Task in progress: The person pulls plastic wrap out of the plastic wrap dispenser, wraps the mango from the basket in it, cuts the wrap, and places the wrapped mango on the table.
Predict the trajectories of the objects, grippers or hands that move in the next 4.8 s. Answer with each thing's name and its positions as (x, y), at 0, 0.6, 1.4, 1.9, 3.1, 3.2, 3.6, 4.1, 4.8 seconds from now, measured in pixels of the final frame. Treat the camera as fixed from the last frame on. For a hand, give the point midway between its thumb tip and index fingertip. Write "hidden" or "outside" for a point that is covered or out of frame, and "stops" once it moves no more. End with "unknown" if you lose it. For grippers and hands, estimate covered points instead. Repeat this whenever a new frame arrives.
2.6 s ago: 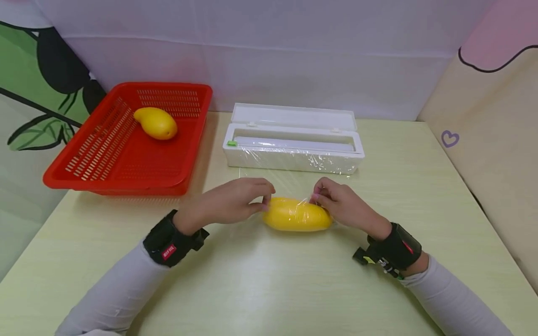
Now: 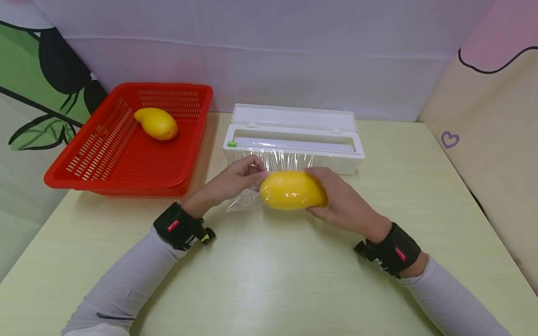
yellow mango: (293, 190) (297, 184) (296, 177) (296, 172) stops
sheet of clear plastic wrap: (288, 182) (294, 177) (294, 173) stops
left hand: (258, 175) (269, 171) (272, 179) (268, 176) (266, 170) stops
right hand: (298, 191) (300, 183) (299, 179) (305, 175) (304, 168) (303, 167) (304, 167) stops

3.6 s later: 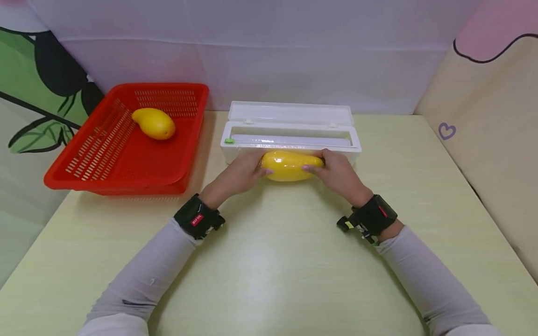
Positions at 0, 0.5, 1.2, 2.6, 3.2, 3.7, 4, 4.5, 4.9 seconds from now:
yellow mango: (292, 166) (292, 168) (291, 168) (287, 169) (283, 171) (284, 171) (284, 172) (281, 172) (255, 175)
sheet of clear plastic wrap: (291, 164) (292, 166) (290, 166) (286, 167) (280, 168) (280, 168) (280, 169) (277, 169) (247, 175)
left hand: (265, 165) (263, 162) (264, 166) (261, 167) (244, 159) (230, 144) stops
right hand: (300, 163) (301, 163) (304, 165) (305, 169) (307, 170) (304, 169) (302, 171) (303, 170) (277, 157)

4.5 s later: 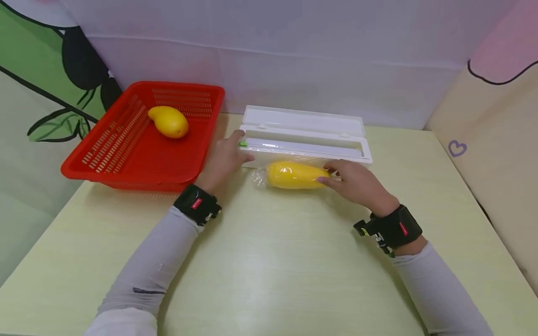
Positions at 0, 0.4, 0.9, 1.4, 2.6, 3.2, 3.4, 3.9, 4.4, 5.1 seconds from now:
sheet of clear plastic wrap: (293, 173) (273, 171) stops
green sliding cutter: (244, 144) (244, 144) (244, 144) (243, 143) (244, 144) (249, 144) (250, 144) (253, 145) (256, 146) (263, 147)
right hand: (312, 177) (289, 161) (249, 151) (236, 147) (243, 147) (248, 148) (249, 148) (250, 149) (252, 150) (259, 152)

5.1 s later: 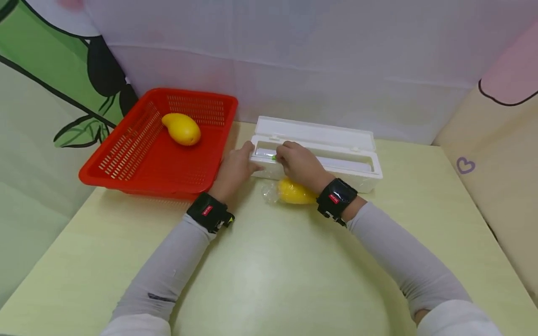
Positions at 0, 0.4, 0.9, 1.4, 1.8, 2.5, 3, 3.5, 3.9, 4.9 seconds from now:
green sliding cutter: (275, 158) (280, 158) (288, 158) (294, 159) (299, 159) (309, 161) (313, 161) (316, 162) (318, 162) (335, 164)
right hand: (271, 162) (276, 161) (284, 162) (289, 164) (293, 163) (302, 164) (308, 165) (311, 165) (314, 165) (329, 167)

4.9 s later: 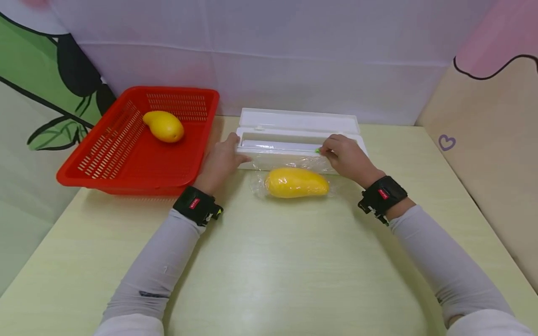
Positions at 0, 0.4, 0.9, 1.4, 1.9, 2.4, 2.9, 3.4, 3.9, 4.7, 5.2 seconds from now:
green sliding cutter: (319, 150) (322, 151) (329, 151) (336, 151) (336, 151) (338, 151) (342, 151) (354, 152) (357, 152) (359, 153) (363, 153)
right hand: (314, 154) (318, 154) (324, 155) (330, 155) (331, 155) (333, 156) (337, 155) (350, 157) (352, 156) (356, 156) (357, 156)

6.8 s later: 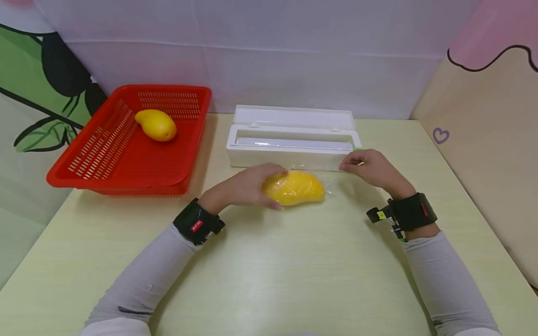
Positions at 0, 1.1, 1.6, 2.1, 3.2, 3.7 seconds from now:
yellow mango: (293, 188) (302, 172) (294, 173) (290, 173) (293, 178) (289, 179)
sheet of clear plastic wrap: (295, 187) (301, 171) (293, 172) (289, 172) (292, 179) (289, 179)
left hand: (278, 189) (280, 164) (276, 155) (270, 153) (262, 153) (255, 156)
right hand: (333, 167) (322, 154) (304, 164) (300, 170) (292, 163) (291, 161)

